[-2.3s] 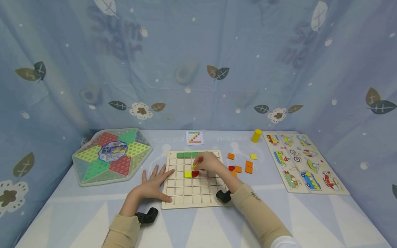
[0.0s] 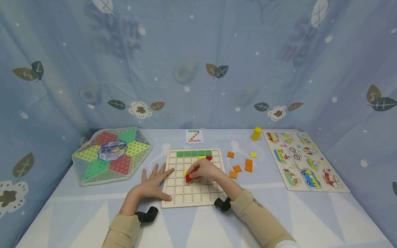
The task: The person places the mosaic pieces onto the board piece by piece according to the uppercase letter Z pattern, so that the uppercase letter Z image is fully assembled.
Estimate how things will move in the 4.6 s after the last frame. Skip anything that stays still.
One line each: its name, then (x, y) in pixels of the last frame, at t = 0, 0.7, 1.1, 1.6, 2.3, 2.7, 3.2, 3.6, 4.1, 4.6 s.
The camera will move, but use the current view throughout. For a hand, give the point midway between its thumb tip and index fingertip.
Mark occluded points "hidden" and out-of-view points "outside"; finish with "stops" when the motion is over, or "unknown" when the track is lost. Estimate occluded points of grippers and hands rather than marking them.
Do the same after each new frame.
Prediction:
yellow square mosaic piece: (254, 155) (254, 155) (254, 155) (252, 155) (250, 155) (221, 154) (180, 178) (179, 181) stops
right hand: (187, 176) (186, 179) (196, 169) (242, 151) (247, 154) (218, 154) (179, 177) (177, 180) (185, 171) (222, 153)

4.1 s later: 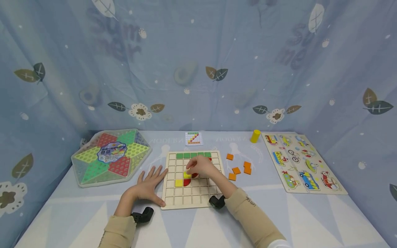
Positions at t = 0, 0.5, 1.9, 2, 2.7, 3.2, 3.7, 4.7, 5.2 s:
orange square mosaic piece: (230, 157) hidden (180, 186) (178, 189) stops
orange square mosaic piece: (232, 177) (232, 177) (232, 177) (232, 177) (232, 177) (232, 177) (232, 177) (232, 175) (204, 177)
right hand: (185, 172) (221, 155) (180, 185) (177, 188) (176, 191) (175, 192) (187, 181) (232, 176) (203, 176)

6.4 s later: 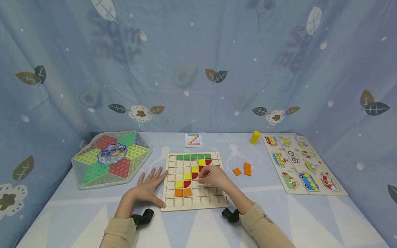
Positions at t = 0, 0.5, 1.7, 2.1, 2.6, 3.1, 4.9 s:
orange square mosaic piece: (237, 172) hidden (197, 191) stops
orange square mosaic piece: (247, 172) (247, 172) (247, 172) (247, 172) (247, 172) hidden (206, 190)
right hand: (197, 181) (228, 173) (195, 191) (191, 191) (196, 185) (232, 168) (203, 189)

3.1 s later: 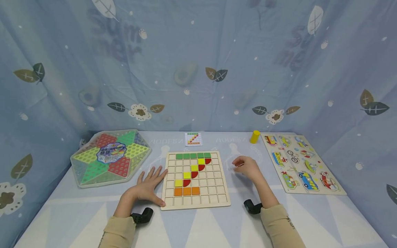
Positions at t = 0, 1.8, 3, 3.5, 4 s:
orange square mosaic piece: (247, 165) (247, 165) (246, 163) (246, 165) (213, 183)
right hand: (232, 168) (203, 189) (241, 164) (242, 167) (212, 182)

